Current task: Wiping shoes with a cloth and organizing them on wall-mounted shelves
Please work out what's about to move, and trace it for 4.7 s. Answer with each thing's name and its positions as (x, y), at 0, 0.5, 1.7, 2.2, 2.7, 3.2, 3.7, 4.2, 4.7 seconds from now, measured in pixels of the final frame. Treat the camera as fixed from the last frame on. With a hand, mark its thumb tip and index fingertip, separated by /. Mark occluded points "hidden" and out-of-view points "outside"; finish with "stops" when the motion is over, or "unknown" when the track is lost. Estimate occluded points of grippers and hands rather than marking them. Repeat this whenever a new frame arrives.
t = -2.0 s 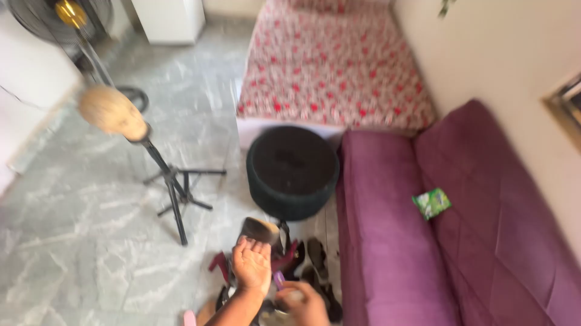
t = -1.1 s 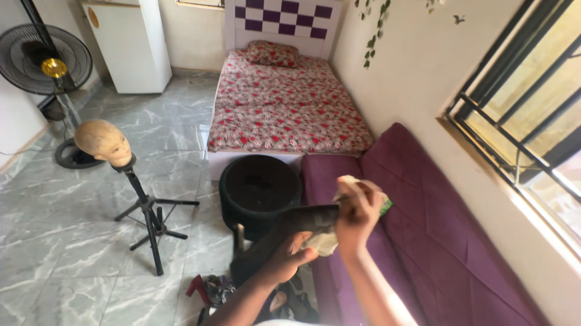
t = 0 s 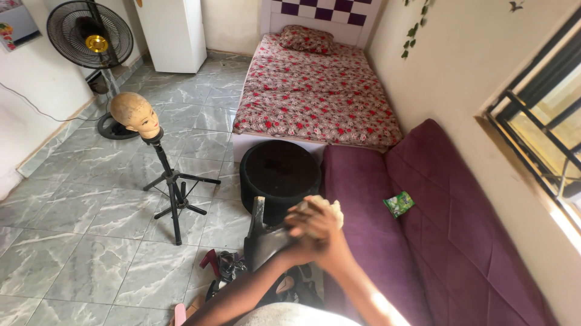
black pointed block-heel pump: (268, 243) (271, 232) (275, 239) (275, 225) (289, 217) (316, 207) (320, 211) (305, 176) (297, 170)
beige wiping cloth: (327, 214) (341, 236) (320, 217) (352, 232) (346, 242) (331, 215) (339, 227) (302, 231) (316, 228)
left hand: (299, 227)/(295, 210) (300, 236)/(296, 213) (329, 235)/(332, 225) (320, 245)/(317, 229) (318, 240)/(324, 224) (302, 209)/(301, 208) (300, 209)/(298, 211) (264, 166)/(283, 174) (251, 157)/(278, 160)
right hand: (324, 228)/(304, 214) (309, 238)/(294, 219) (317, 240)/(306, 220) (363, 218)/(368, 210) (369, 215)/(364, 207) (324, 223)/(321, 211) (357, 196)/(356, 178) (300, 234)/(298, 222) (290, 257)/(273, 251)

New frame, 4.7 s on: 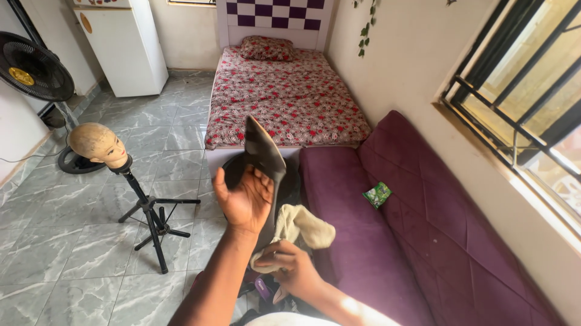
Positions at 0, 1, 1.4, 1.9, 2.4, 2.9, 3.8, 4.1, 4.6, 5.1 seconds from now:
black pointed block-heel pump: (271, 177) (270, 178) (263, 177) (254, 194) (336, 231) outside outside outside outside outside
beige wiping cloth: (298, 230) (285, 261) (289, 248) (274, 248) (298, 320) outside outside outside hidden hidden
left hand: (222, 172)/(250, 170) (218, 175)/(251, 171) (203, 175)/(238, 168) (198, 173)/(227, 174) (292, 196)/(316, 212) outside outside outside outside unknown
right hand: (277, 263)/(259, 260) (302, 238)/(298, 224) (309, 221)/(309, 208) (287, 235)/(289, 232) (303, 303)/(303, 291) outside outside unknown

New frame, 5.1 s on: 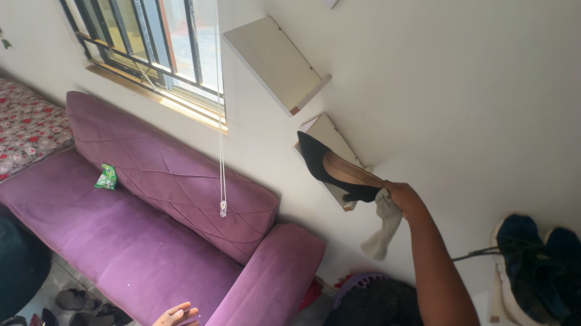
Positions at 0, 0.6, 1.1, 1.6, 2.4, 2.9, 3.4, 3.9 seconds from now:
beige wiping cloth: (383, 226) (388, 219) (333, 320) outside outside outside outside outside
right hand: (382, 183)/(381, 194) (386, 169)/(387, 193) (337, 282)/(330, 294) outside outside outside outside outside

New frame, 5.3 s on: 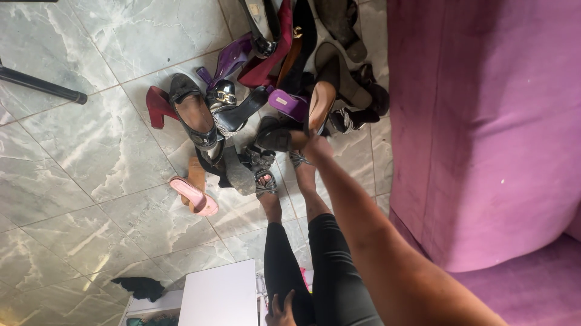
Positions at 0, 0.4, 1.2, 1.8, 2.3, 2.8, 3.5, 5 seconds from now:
beige wiping cloth: hidden hidden hidden (246, 140) (191, 175) (202, 179) (216, 184) hidden
dark pointed stiletto pump: (322, 100) (295, 143) (325, 63) (338, 77) stops
black loafer with tan insole: (192, 110) (192, 110) (192, 110) (201, 103) (138, 156) (161, 179) (154, 153) (154, 153)
black sandal with silver strap: (240, 111) (240, 111) (240, 111) (240, 111) (240, 111) (240, 111) (240, 111) (173, 153)
black buckled shoe with cream insole: (222, 95) (222, 95) (222, 95) (222, 95) (222, 95) (222, 95) (215, 118) (208, 111)
left hand: (305, 314)/(290, 289) (315, 325)/(293, 289) (314, 325)/(291, 289) (319, 323)/(296, 288) (315, 322)/(292, 288) (312, 319)/(290, 284) (316, 318)/(292, 283) (272, 254)/(263, 245)
right hand: (304, 144)/(310, 136) (277, 177)/(281, 167) (314, 117)/(313, 88) (202, 147)/(205, 127) (135, 204)/(137, 196) (157, 232)/(146, 219) (207, 165)/(200, 156) (166, 180)/(157, 159)

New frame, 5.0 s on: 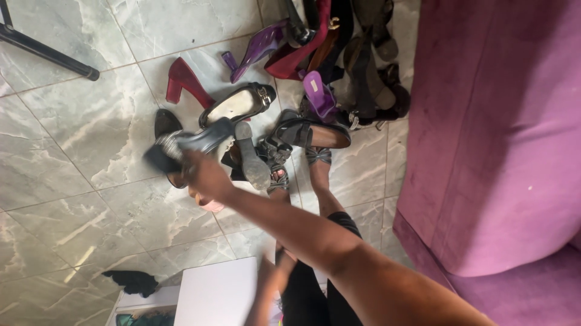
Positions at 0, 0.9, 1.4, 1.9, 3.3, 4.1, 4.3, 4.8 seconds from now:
beige wiping cloth: hidden (292, 154) (345, 136) hidden hidden hidden hidden hidden
dark pointed stiletto pump: (361, 80) (361, 80) (359, 77) (335, 124) hidden hidden hidden hidden
black sandal with silver strap: (189, 145) (209, 190) (184, 156) (194, 140) stops
left hand: (286, 255)/(275, 246) (215, 209)/(211, 199) (196, 173)/(192, 159) (279, 220)/(282, 197) unknown
right hand: (189, 171)/(182, 149) (292, 162)/(287, 150) (362, 112)/(370, 101) (349, 155)/(342, 158) unknown

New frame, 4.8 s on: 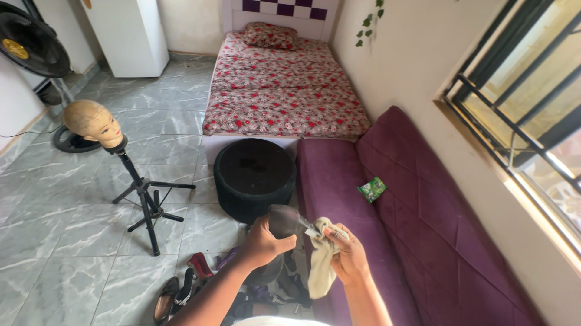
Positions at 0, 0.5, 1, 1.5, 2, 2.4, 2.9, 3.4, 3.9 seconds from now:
beige wiping cloth: (321, 258) (317, 228) (279, 255) (248, 241) (273, 211) (294, 207) (290, 218) (291, 210) (259, 238)
dark pointed stiletto pump: (280, 231) (267, 226) (231, 224) (221, 229) (224, 224) (223, 228) (263, 216) (265, 208) (233, 214)
left hand: (295, 237)/(293, 233) (273, 208)/(273, 216) (245, 215)/(245, 224) (202, 191)/(207, 223) (194, 197)/(197, 227) (199, 208)/(193, 232) (266, 273)/(239, 274) (268, 242)/(266, 222) (201, 199)/(231, 196)
right hand: (324, 231)/(329, 232) (311, 231)/(314, 215) (292, 240)/(280, 228) (252, 225)/(252, 216) (277, 227)/(271, 215) (291, 226)/(292, 208) (278, 219)/(287, 213) (280, 214)/(297, 199) (277, 234)/(273, 215)

